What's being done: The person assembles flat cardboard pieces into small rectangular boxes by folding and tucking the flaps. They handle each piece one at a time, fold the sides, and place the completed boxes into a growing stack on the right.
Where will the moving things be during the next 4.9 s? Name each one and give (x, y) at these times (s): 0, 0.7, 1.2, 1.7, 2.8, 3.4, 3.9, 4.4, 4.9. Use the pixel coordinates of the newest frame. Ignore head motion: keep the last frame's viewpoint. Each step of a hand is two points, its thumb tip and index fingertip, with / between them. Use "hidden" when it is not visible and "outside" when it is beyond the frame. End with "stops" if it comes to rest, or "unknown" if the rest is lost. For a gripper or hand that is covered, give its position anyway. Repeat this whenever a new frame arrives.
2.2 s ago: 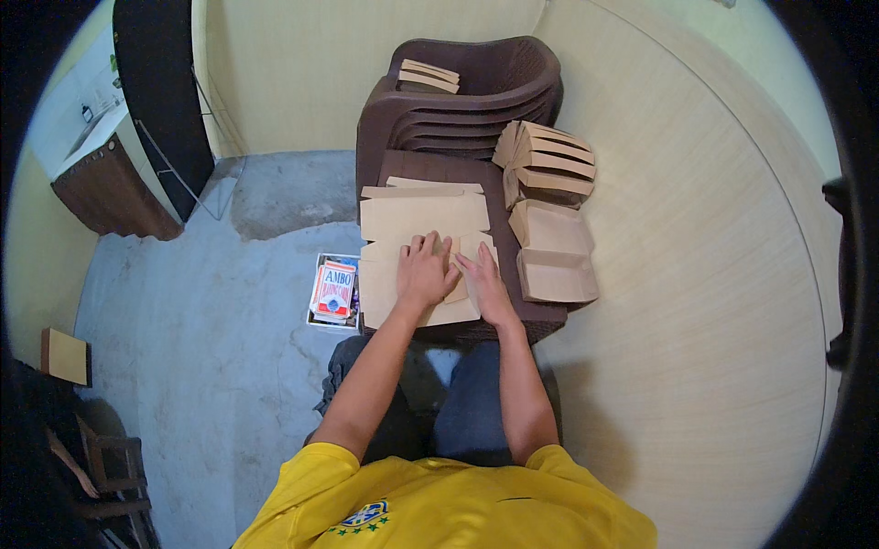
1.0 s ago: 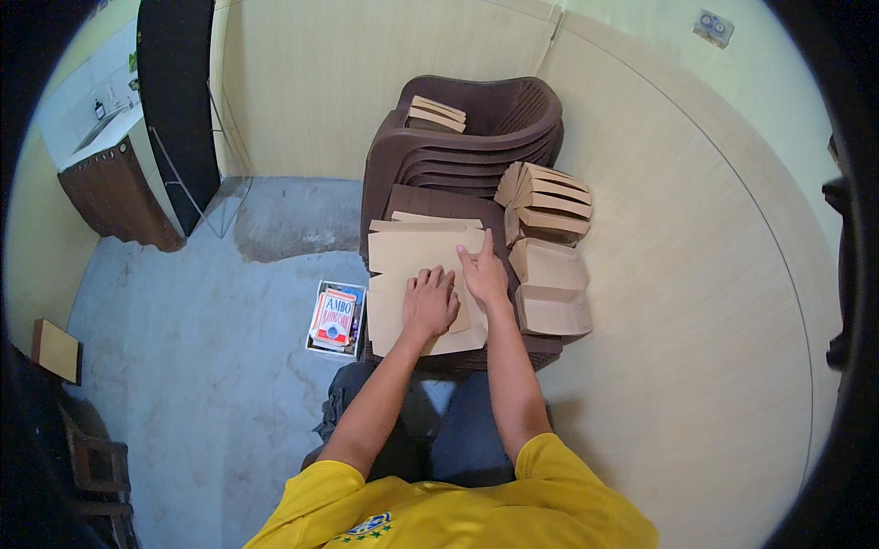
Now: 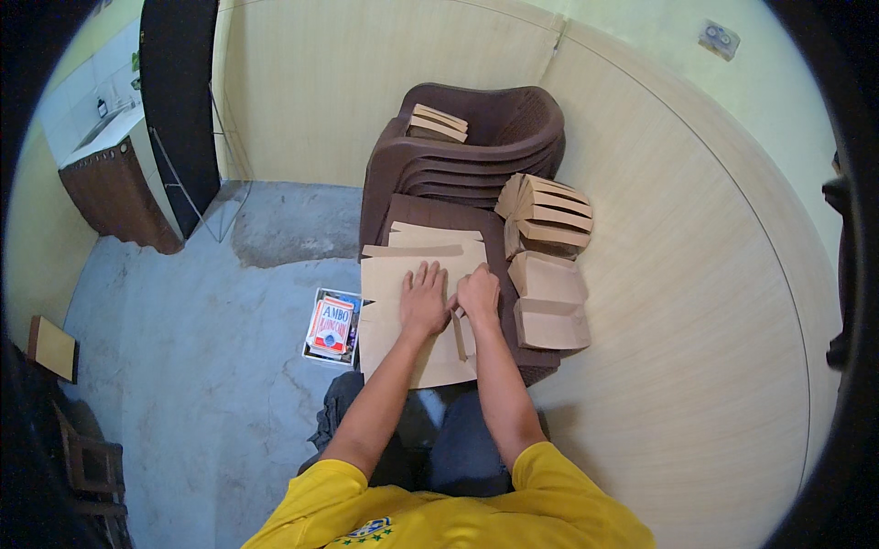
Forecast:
left hand: (454, 292)/(441, 269) (446, 288)/(442, 265) (446, 291)/(441, 268) (447, 291)/(441, 268) (445, 287)/(438, 262) (443, 279)/(443, 257) (444, 277)/(450, 266) (443, 276)/(435, 252) (442, 277)/(436, 253)
right hand: (470, 277)/(476, 273) (446, 287)/(446, 286) (448, 283)/(471, 256) (452, 288)/(465, 287) (455, 260)/(457, 250) (456, 253)/(454, 243) (458, 246)/(454, 242) (457, 258)/(451, 245) (453, 269)/(446, 253)

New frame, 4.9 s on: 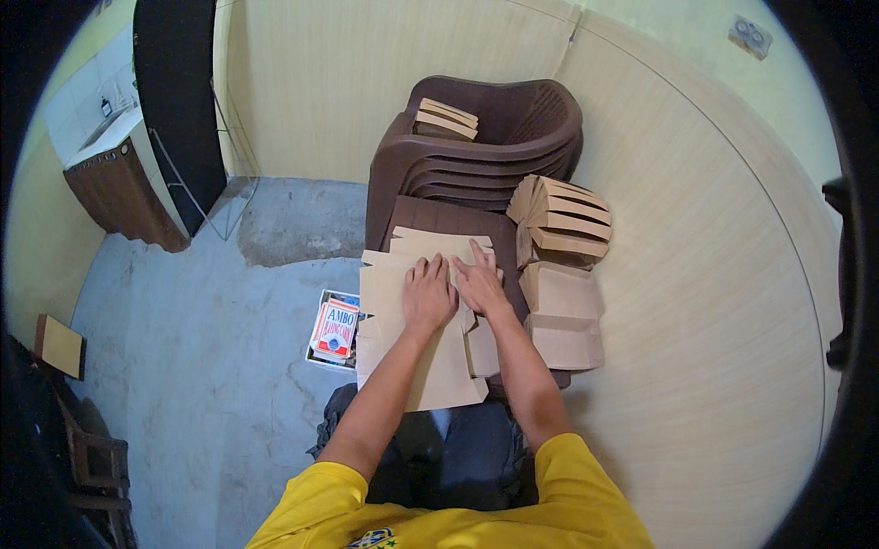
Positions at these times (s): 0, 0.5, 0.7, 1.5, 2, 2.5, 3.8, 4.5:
brown cardboard box blank: (412, 331) (412, 331) (413, 331) (424, 314) (418, 317) (414, 314) (396, 340) (416, 349)
left hand: (448, 286)/(442, 260) (448, 285)/(442, 258) (448, 285)/(441, 258) (397, 290)/(383, 273) (443, 365)/(440, 333) (444, 324)/(439, 315) (431, 310)/(433, 287) (445, 312)/(445, 293)
right hand: (461, 277)/(453, 259) (457, 286)/(452, 256) (465, 285)/(456, 255) (453, 345)/(459, 319) (456, 372)/(460, 348) (457, 316)/(474, 305) (451, 281)/(465, 285) (461, 274)/(460, 270)

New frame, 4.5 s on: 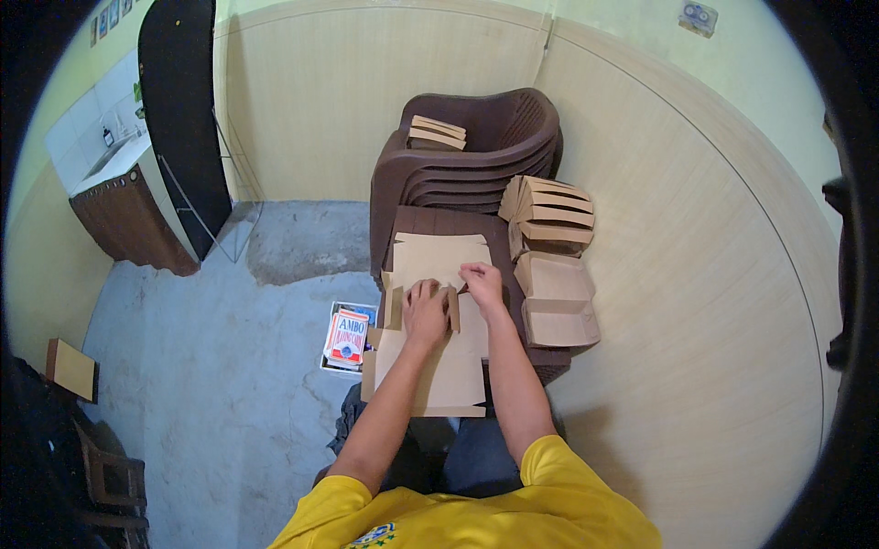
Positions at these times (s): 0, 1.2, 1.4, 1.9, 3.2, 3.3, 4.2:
brown cardboard box blank: (424, 343) (435, 350) (432, 351) (422, 340) (420, 327) (420, 323) (421, 311)
left hand: (448, 305)/(447, 289) (470, 315)/(444, 282) (463, 312)/(446, 285) (411, 309)/(401, 298) (445, 322)/(442, 300) (445, 326)/(447, 306) (448, 313)/(448, 290)
right hand: (461, 272)/(460, 268) (453, 280)/(467, 278) (448, 274)/(462, 273) (465, 287)/(465, 269) (466, 328)/(477, 311) (461, 326)/(471, 308) (462, 294)/(471, 286)

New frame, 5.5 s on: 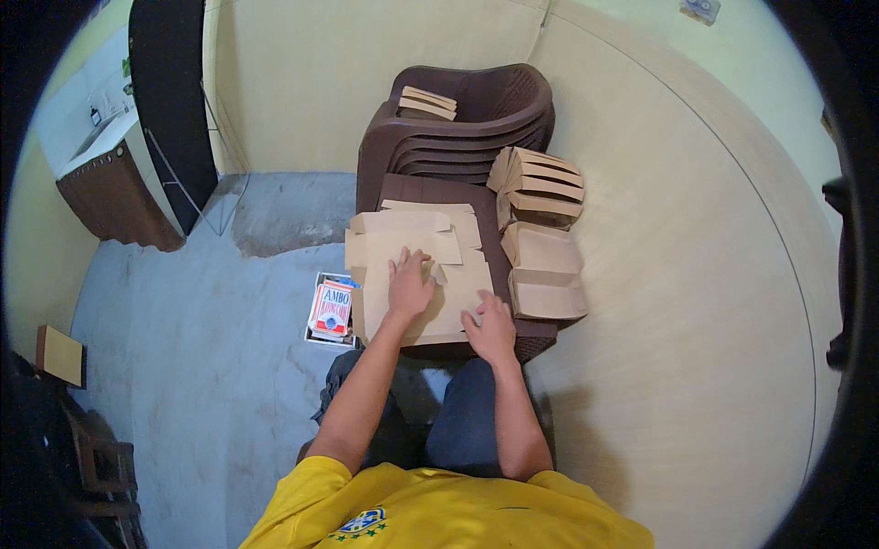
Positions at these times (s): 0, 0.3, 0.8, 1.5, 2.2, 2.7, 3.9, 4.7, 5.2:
brown cardboard box blank: (407, 277) (406, 269) (403, 262) (404, 263) (405, 263) (406, 263) (407, 267) (406, 267) (414, 257)
left hand: (431, 276)/(426, 256) (436, 277)/(434, 259) (443, 275)/(439, 261) (441, 280)/(439, 268) (445, 287)/(435, 259) (447, 301)/(449, 285) (456, 318)/(457, 294) (450, 313)/(449, 291) (455, 321)/(447, 313)
right hand: (462, 315)/(481, 293) (451, 305)/(474, 293) (438, 307)/(447, 282) (440, 302)/(455, 265) (465, 309)/(474, 293) (467, 322)/(481, 304) (468, 334)/(462, 317) (466, 298)/(472, 299) (456, 311)/(462, 316)

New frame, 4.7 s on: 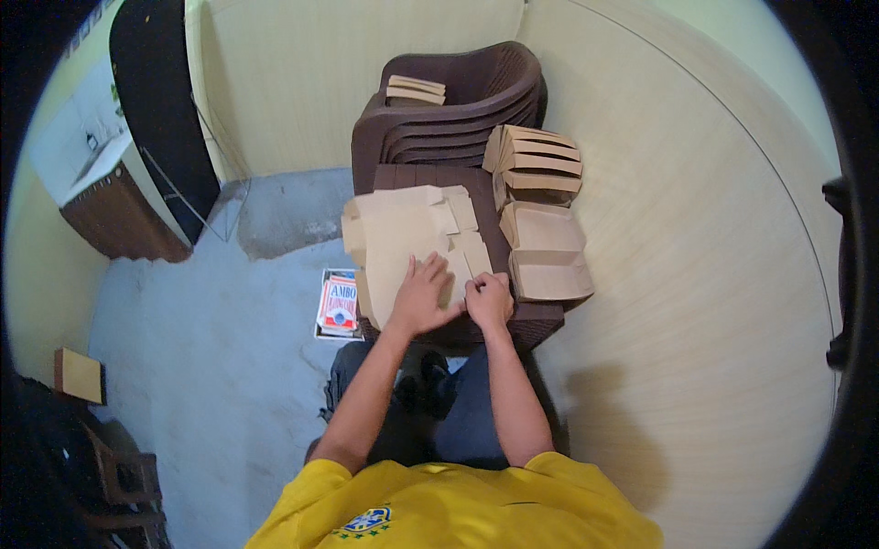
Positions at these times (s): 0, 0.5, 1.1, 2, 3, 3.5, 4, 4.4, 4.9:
brown cardboard box blank: (404, 257) (410, 245) (402, 278) (407, 263) (413, 269) (413, 260) stops
left hand: (451, 300)/(448, 278) (456, 308)/(447, 300) (370, 334)/(349, 338) (455, 309)/(450, 301) (459, 330)/(451, 323) (446, 294)/(442, 299) (444, 298)/(447, 304) stops
right hand: (468, 284)/(474, 285) (458, 298)/(465, 302) (458, 275)/(474, 244) (475, 316)/(469, 314) (465, 290)/(469, 287) (456, 291)/(461, 285) stops

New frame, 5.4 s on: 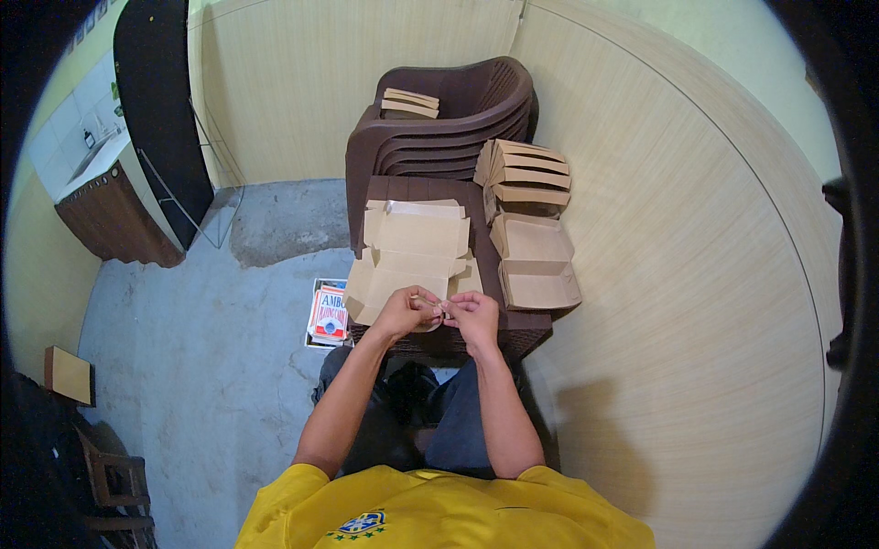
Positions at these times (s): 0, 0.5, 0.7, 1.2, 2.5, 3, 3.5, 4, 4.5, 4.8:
brown cardboard box blank: (412, 262) (412, 261) (412, 261) (410, 260) (417, 251) (421, 251) (420, 247) (425, 244) (467, 263) (464, 255)
left hand: (436, 307)/(437, 302) (441, 305)/(441, 300) (442, 304)/(441, 298) (437, 301)/(435, 295) (401, 301)/(393, 289) (414, 305)/(402, 291) (418, 311)/(408, 296) (412, 309)/(409, 304) (407, 319)/(400, 312) (405, 319)/(398, 314)
right hand: (444, 302)/(448, 299) (447, 304)/(448, 298) (447, 305)/(449, 299) (442, 304)/(446, 299) (415, 306)/(420, 302) (425, 310)/(428, 301) (426, 313)/(426, 305) (426, 311)/(427, 307) (415, 317)/(416, 314) (412, 316)/(413, 312)

